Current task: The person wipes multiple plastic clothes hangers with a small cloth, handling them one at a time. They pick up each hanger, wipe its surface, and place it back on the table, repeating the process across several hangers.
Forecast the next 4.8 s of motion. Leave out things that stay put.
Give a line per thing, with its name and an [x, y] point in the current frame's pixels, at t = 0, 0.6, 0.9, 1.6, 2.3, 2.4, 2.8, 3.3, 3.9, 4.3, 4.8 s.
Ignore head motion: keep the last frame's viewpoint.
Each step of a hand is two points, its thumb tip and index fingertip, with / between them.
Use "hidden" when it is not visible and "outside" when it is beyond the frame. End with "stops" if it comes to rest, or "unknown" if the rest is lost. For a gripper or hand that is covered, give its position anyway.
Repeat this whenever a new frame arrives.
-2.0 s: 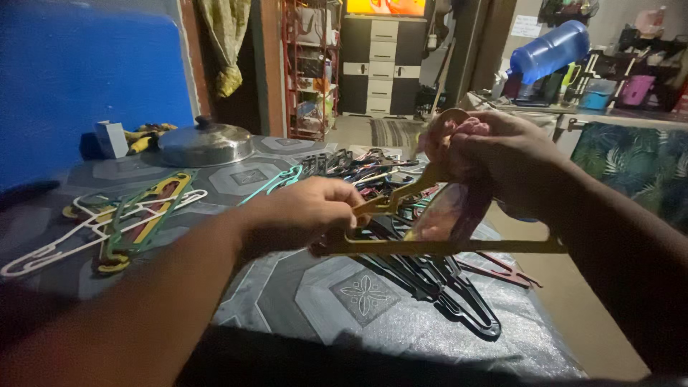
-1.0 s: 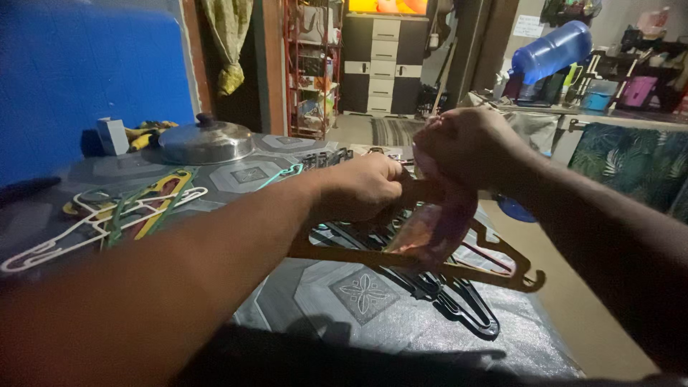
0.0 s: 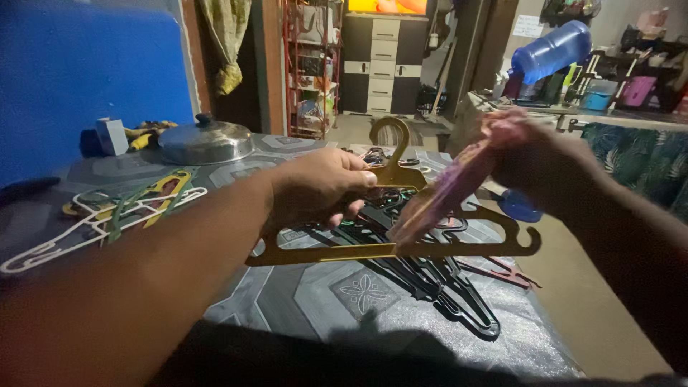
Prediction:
yellow plastic hanger: [392, 210] [392, 212] [393, 208] [394, 203] [364, 176] [370, 181] [398, 174] [396, 167] [403, 166] [374, 146] [375, 144]
small pink cloth: [464, 172] [426, 202] [439, 214] [447, 224] [519, 188] [486, 197] [430, 222] [425, 226] [419, 225] [365, 301] [371, 304]
left hand: [374, 180]/[377, 198] [392, 176]/[382, 194] [386, 172]/[380, 192] [384, 170]/[382, 189] [337, 148]/[335, 168] [348, 155]/[349, 175] [366, 150]/[374, 168] [362, 143]/[374, 160] [372, 151]/[385, 164] [342, 129]/[356, 141] [350, 133]/[364, 149]
right hand: [502, 119]/[480, 124] [426, 159]/[409, 148] [408, 180]/[414, 180] [419, 174]/[415, 182] [571, 158]/[547, 145] [526, 155]/[499, 149] [451, 165]/[433, 169] [456, 162]/[426, 174] [428, 168]/[407, 181] [370, 243]/[355, 249] [390, 230]/[368, 241]

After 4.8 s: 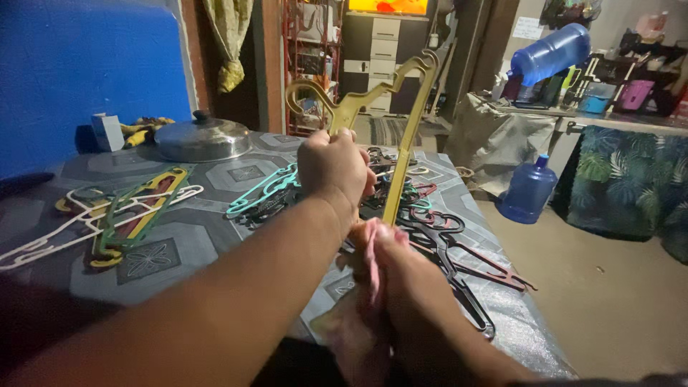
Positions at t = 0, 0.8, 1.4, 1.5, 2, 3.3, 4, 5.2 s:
yellow plastic hanger: [371, 140] [339, 135] [345, 146] [361, 157] [391, 152] [403, 163] [424, 159] [292, 142]
small pink cloth: [365, 301] [391, 264] [395, 196] [406, 191] [423, 180] [402, 242] [420, 240] [525, 266]
left hand: [346, 129]/[360, 145] [365, 141]/[369, 148] [387, 157]/[385, 162] [392, 165]/[401, 168] [429, 184]/[406, 178] [388, 219]/[378, 222] [391, 222]/[381, 230] [281, 195]/[282, 211]
right hand: [385, 227]/[363, 237] [395, 239]/[377, 241] [385, 189]/[373, 205] [390, 178]/[377, 192] [407, 175]/[399, 189] [420, 183]/[408, 185] [446, 182]/[432, 191] [566, 227]/[552, 217]

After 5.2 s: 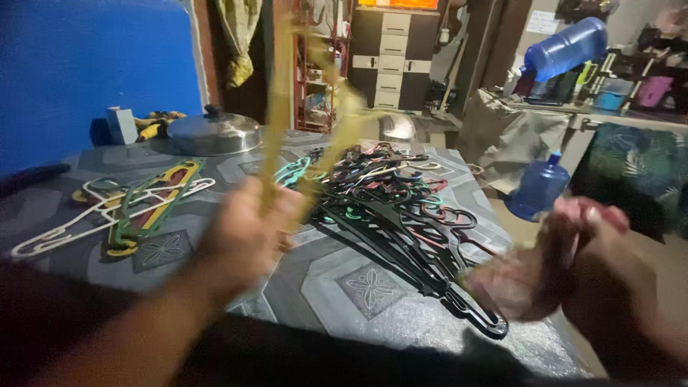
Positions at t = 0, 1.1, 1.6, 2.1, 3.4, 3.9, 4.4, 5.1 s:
yellow plastic hanger: [306, 134] [158, 192] stops
small pink cloth: [537, 263] [437, 268] [524, 214] [545, 220] [565, 180] [576, 206] [617, 162] [426, 132]
black plastic hanger: [403, 236] [392, 237] [417, 197] [447, 199] [408, 176] [376, 181] [337, 169] [408, 184]
left hand: [293, 188]/[294, 205] [376, 228]/[363, 195] [372, 183]/[357, 184] [397, 173]/[391, 176] [358, 174]/[349, 189] [307, 167]/[311, 169] [306, 184]/[315, 179] [390, 192]/[410, 211]
right hand: [581, 224]/[566, 215] [445, 225]/[438, 212] [507, 209]/[501, 206] [507, 147]/[511, 148] [516, 128]/[498, 138] [503, 126]/[484, 135] [505, 129]/[486, 134] [410, 150]/[431, 148]

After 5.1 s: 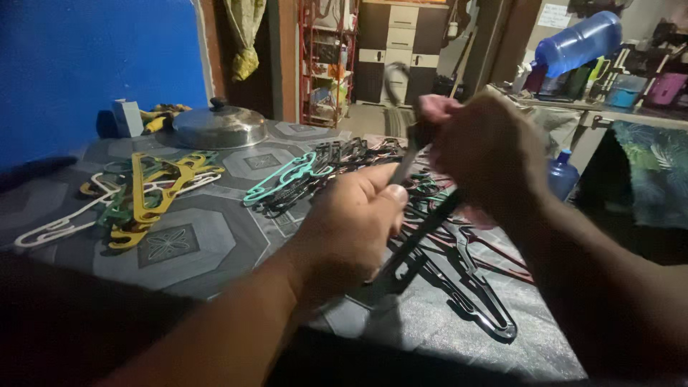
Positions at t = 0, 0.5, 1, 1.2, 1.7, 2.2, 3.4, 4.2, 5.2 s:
small pink cloth: [441, 124] [470, 181] [471, 211] [474, 218] [469, 202] [428, 255] [488, 209] [390, 161] [403, 241]
black plastic hanger: [425, 177] [439, 170] [440, 172] [447, 169] [444, 164] [449, 118] [451, 161] [418, 116] [378, 142]
left hand: [403, 185]/[423, 205] [413, 176]/[447, 183] [421, 169]/[447, 177] [432, 169]/[463, 173] [431, 159]/[453, 173] [366, 99]/[444, 153] [417, 178]/[427, 168] [369, 122]/[399, 154] [359, 144]/[372, 150]
right hand: [423, 142]/[445, 140] [440, 123]/[479, 93] [448, 148]/[474, 141] [448, 145]/[463, 129] [449, 131]/[470, 123] [392, 176]/[411, 165] [472, 108]/[477, 124] [381, 178]/[380, 163] [392, 201]/[408, 196]

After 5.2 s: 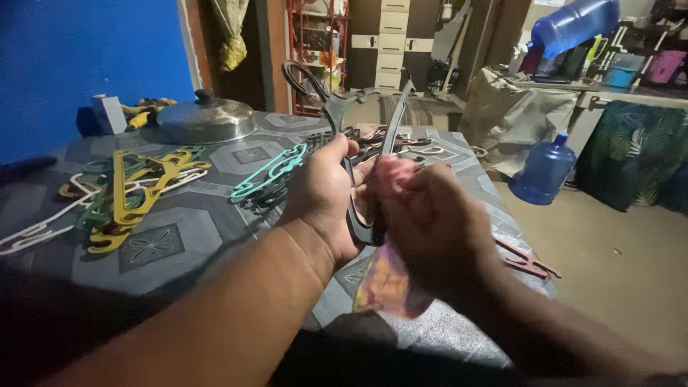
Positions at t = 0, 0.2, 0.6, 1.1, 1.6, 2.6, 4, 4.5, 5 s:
small pink cloth: [391, 236] [363, 291] [373, 287] [395, 276] [425, 271] [464, 225] [444, 224] [479, 222] [490, 210]
black plastic hanger: [363, 134] [352, 135] [348, 131] [359, 137] [403, 112] [387, 136] [381, 151] [388, 167] [400, 170]
left hand: [345, 138]/[360, 143] [332, 138]/[348, 147] [328, 130]/[345, 143] [336, 127]/[354, 137] [393, 165]/[417, 162] [351, 210]/[387, 190] [309, 237]/[368, 195] [319, 251]/[366, 210] [327, 266]/[364, 174]
right hand: [378, 196]/[395, 190] [351, 239]/[366, 232] [347, 217]/[359, 213] [383, 209]/[389, 195] [406, 186]/[415, 170] [443, 158]/[446, 130] [426, 208]/[427, 166] [464, 159]/[456, 150] [477, 146]/[464, 128]

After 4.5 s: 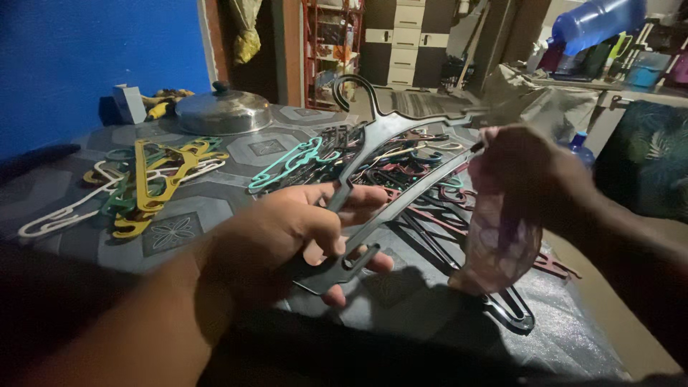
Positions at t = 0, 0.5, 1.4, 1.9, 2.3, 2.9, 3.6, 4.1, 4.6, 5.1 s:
small pink cloth: [497, 220] [508, 208] [467, 159] [484, 196] [495, 191] [491, 180] [507, 211] [433, 210] [442, 202] [423, 201]
black plastic hanger: [406, 161] [419, 164] [430, 201] [447, 227] [453, 227] [445, 206] [448, 210] [423, 215] [414, 207] [404, 212]
left hand: [339, 244]/[385, 204] [347, 258]/[384, 167] [390, 268]/[413, 189] [392, 306]/[410, 214] [403, 311]/[416, 218] [380, 264]/[409, 189] [373, 263]/[402, 195] [395, 237]/[406, 199] [383, 255]/[409, 177] [388, 261]/[411, 207]
right hand: [484, 155]/[475, 146] [497, 143]/[484, 124] [477, 70]/[464, 76] [427, 151]/[427, 131] [454, 120]/[443, 112] [483, 86]/[469, 102] [495, 127]/[478, 111] [409, 158]/[412, 144] [422, 141]/[425, 142] [420, 159]/[427, 156]

